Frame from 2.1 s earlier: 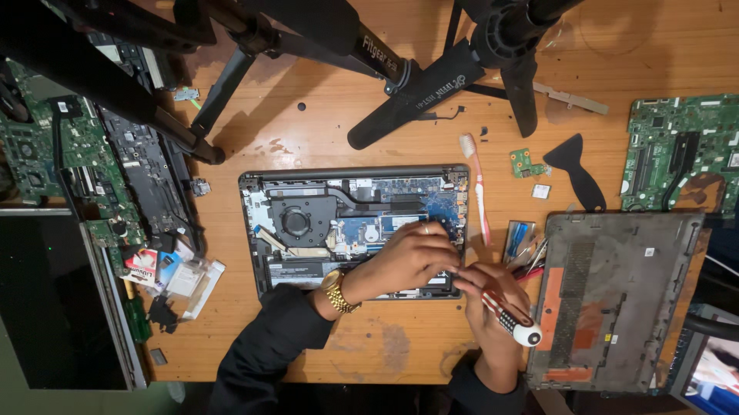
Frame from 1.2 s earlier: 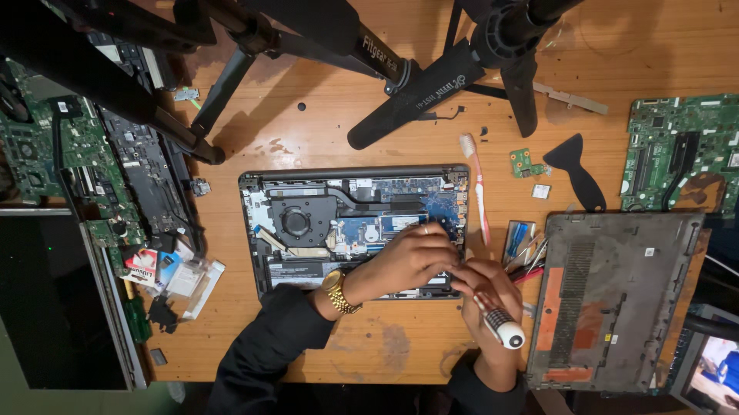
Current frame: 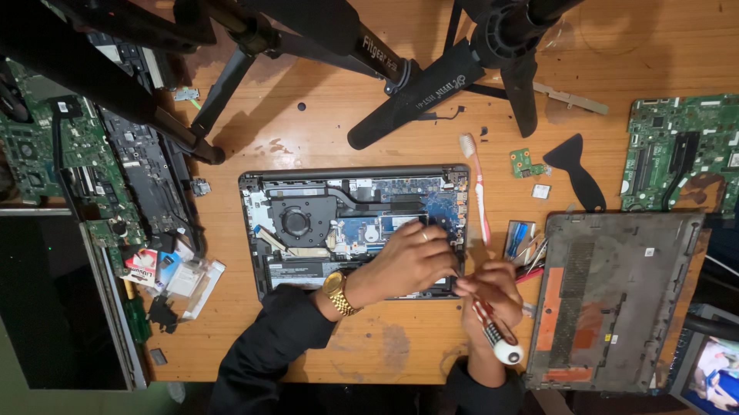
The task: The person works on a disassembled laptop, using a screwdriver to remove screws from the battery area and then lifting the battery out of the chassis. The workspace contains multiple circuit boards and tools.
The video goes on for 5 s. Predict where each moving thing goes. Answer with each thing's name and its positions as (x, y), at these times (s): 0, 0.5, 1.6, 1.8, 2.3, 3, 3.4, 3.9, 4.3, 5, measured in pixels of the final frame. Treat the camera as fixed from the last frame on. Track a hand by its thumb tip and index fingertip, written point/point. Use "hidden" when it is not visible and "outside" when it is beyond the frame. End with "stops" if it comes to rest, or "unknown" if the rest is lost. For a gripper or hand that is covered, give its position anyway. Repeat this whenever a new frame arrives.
screwdriver with stars-and-stripes handle: (485, 319) (488, 315) (542, 342) (552, 341) (594, 364) (634, 356) (600, 342) (503, 326) (508, 327) (496, 348)
left hand: (449, 271)/(450, 267) (456, 277)/(455, 266) (457, 284)/(457, 269) (455, 277)/(452, 270) (456, 279)/(454, 271) (484, 276)/(486, 269) (426, 256)/(445, 250) (431, 285)/(444, 281) (443, 297)/(459, 293) (437, 300)/(457, 298)
right hand: (454, 289)/(461, 283) (469, 283)/(473, 282) (518, 319)/(500, 298) (508, 304)/(518, 297) (545, 330)/(551, 318) (583, 316)/(592, 312) (547, 308)/(557, 303) (483, 303)/(484, 302) (477, 301)/(482, 298) (491, 326)/(477, 301)

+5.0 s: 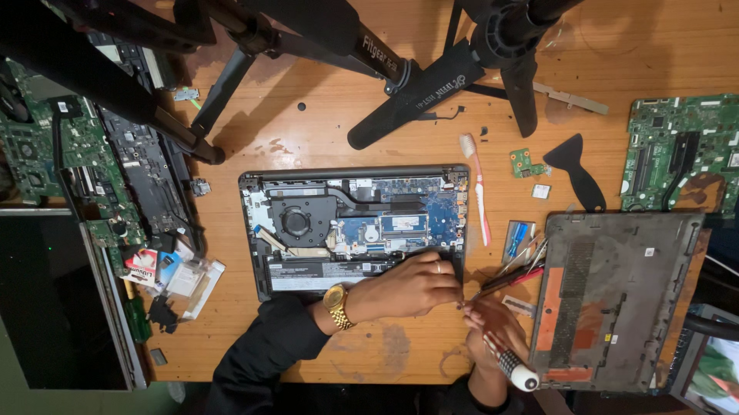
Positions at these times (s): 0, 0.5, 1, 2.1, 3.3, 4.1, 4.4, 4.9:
screwdriver with stars-and-stripes handle: (497, 348) (476, 360) (490, 354) (488, 357) (499, 360) (496, 354) (506, 339) (505, 342)
left hand: (437, 301)/(458, 299) (436, 305)/(453, 304) (438, 302)/(457, 302) (450, 302)/(443, 301) (454, 310)/(463, 309) (459, 311)/(459, 305) (461, 311)/(456, 299) (448, 297)/(451, 294)
right hand: (492, 327)/(478, 301) (451, 320)/(463, 316) (456, 317)/(466, 312) (462, 334)/(460, 313) (492, 351)/(487, 327) (481, 362)/(488, 339) (513, 346)/(512, 328) (505, 346)/(510, 328)

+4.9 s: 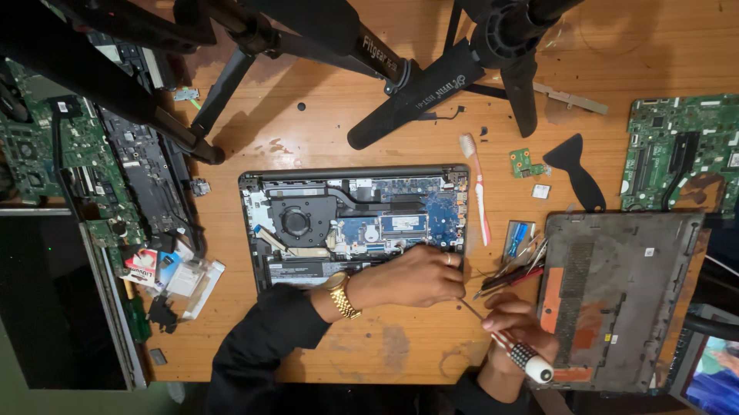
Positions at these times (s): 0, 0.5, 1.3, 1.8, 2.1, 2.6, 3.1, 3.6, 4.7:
screwdriver with stars-and-stripes handle: (505, 341) (501, 343) (492, 351) (487, 351) (503, 353) (497, 344) (515, 344) (553, 358) (554, 368)
left hand: (448, 297)/(451, 293) (452, 297)/(455, 290) (452, 308)/(460, 299) (454, 305)/(458, 302) (464, 306)/(458, 300) (443, 350)/(434, 335) (424, 308)/(425, 300) (444, 300)/(453, 294) (376, 272)/(380, 269)
right hand: (505, 346)/(510, 328) (510, 347)/(515, 329) (478, 357)/(496, 332) (480, 351)/(484, 331) (469, 346)/(491, 323) (475, 334)/(484, 314) (515, 341)/(491, 319) (530, 340)/(521, 334) (545, 381)/(519, 344)

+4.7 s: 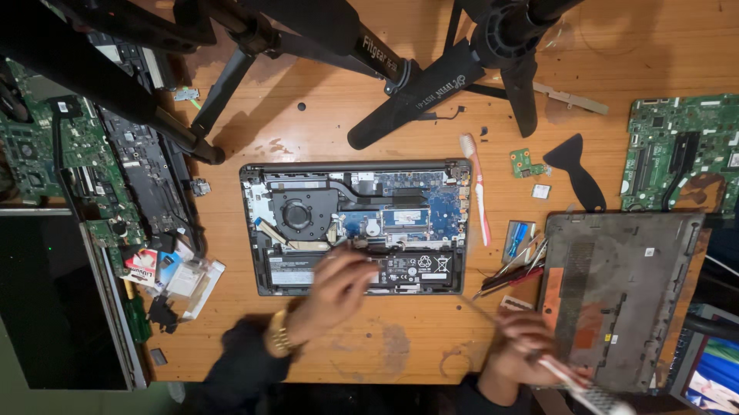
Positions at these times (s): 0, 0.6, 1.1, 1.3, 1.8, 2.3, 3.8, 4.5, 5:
screwdriver with stars-and-stripes handle: (554, 368) (403, 363) (325, 349) (329, 343) (326, 348) (317, 352) (321, 363) (328, 361) (326, 360)
left hand: (376, 271)/(380, 268) (291, 267)/(293, 264) (264, 273)/(263, 266) (303, 287)/(303, 281) (318, 297)/(317, 288) (323, 307)/(327, 297) (331, 305)/(325, 298) (331, 309)/(331, 296) (333, 312)/(336, 293)
right hand: (545, 381)/(519, 344) (376, 341)/(381, 333) (331, 330)/(333, 324) (324, 324)/(333, 321) (323, 333)/(331, 325) (323, 338)/(320, 332) (321, 345)/(323, 343) (313, 341)/(313, 332) (323, 347)/(318, 340)

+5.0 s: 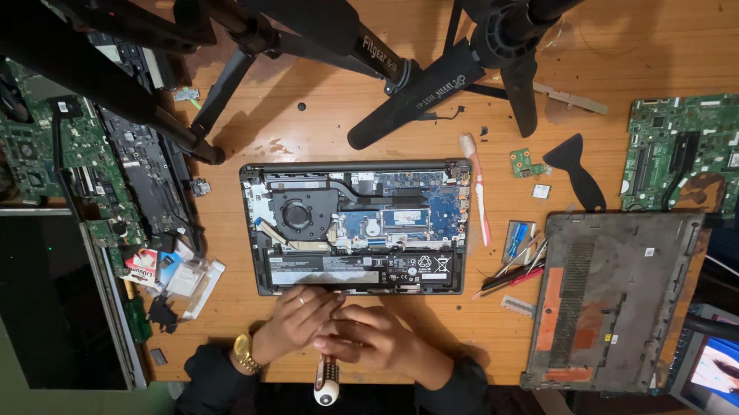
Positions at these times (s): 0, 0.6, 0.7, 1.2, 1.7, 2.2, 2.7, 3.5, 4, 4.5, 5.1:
screwdriver with stars-and-stripes handle: (328, 361) (320, 364) (322, 362) (324, 361) (333, 362) (344, 387) (353, 375) (346, 390) (244, 341) (237, 347) (236, 348)
left hand: (334, 312)/(337, 293) (331, 316)/(332, 303) (330, 313)/(331, 302) (333, 315)/(332, 300) (336, 311)/(335, 296) (330, 304)/(330, 296) (480, 276)/(490, 270) (262, 283)/(263, 278) (245, 296)/(248, 289) (261, 302)/(264, 295) (264, 301)/(266, 291)
right hand: (324, 348)/(320, 341) (317, 357)/(315, 340) (320, 349)/(315, 338) (319, 349)/(314, 339) (320, 350)/(320, 333) (331, 374)/(330, 363) (378, 406)/(375, 406) (333, 385)/(325, 375) (250, 326)/(253, 323) (242, 334)/(244, 327) (238, 332)/(244, 327)

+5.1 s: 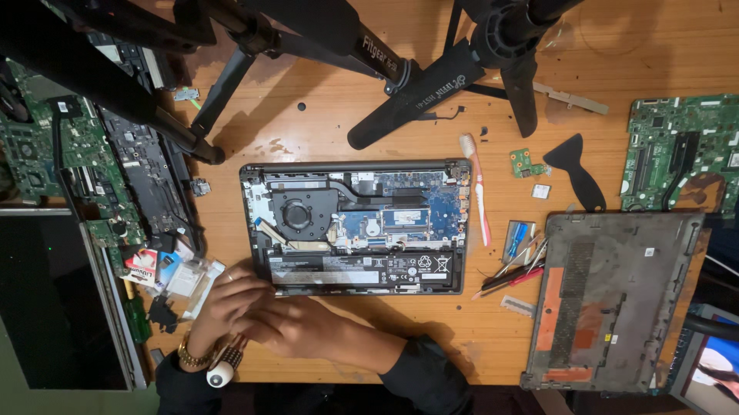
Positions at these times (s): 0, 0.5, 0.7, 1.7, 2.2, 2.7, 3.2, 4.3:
screwdriver with stars-and-stripes handle: (236, 347) (233, 356) (229, 359) (220, 361) (226, 357) (223, 359) (228, 361) (224, 368)
left hand: (263, 300)/(266, 290) (260, 304)/(262, 291) (260, 304)/(262, 291) (265, 305)/(269, 292) (257, 321)/(266, 304) (255, 327)/(262, 304) (261, 317)/(267, 304) (257, 321)/(264, 305)
right hand: (238, 331)/(244, 326) (231, 330)/(239, 332) (236, 335)/(235, 333) (235, 340)/(226, 339) (225, 341)/(226, 337) (231, 342)/(230, 334) (231, 340)/(237, 338) (228, 340)/(228, 344)

